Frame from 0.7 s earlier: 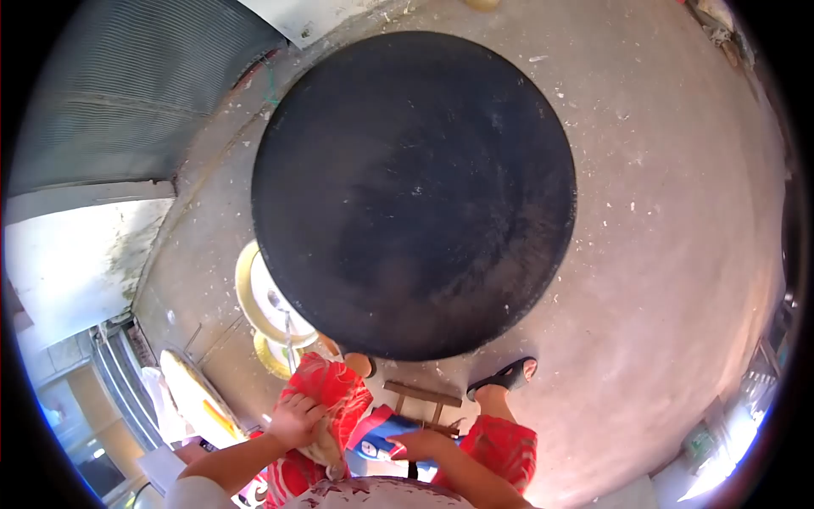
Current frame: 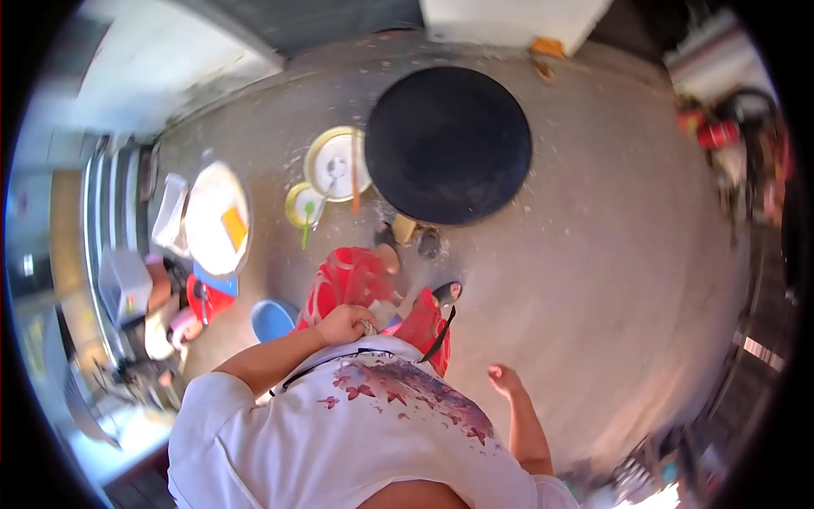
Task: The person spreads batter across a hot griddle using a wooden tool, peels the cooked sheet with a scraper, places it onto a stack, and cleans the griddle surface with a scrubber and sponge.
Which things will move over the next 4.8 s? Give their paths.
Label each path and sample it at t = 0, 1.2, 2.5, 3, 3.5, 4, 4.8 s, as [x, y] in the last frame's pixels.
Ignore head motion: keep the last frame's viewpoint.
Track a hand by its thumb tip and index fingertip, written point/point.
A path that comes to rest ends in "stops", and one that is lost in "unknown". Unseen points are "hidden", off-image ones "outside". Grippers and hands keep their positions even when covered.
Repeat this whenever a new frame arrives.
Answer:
beige towel with blue flower print: [370, 326] [235, 389] [159, 476] [117, 423] [137, 375] [159, 366] [177, 372]
left hand: [361, 325]/[374, 324] [217, 395]/[212, 379] [201, 459]/[198, 452] [165, 414]/[166, 408] [141, 348]/[136, 343] [131, 317]/[131, 314] [131, 320]/[131, 317]
right hand: [489, 372]/[490, 367] [256, 386]/[261, 380] [155, 479]/[158, 484] [117, 428]/[117, 428] [135, 376]/[138, 369] [158, 367]/[161, 361] [176, 374]/[178, 373]

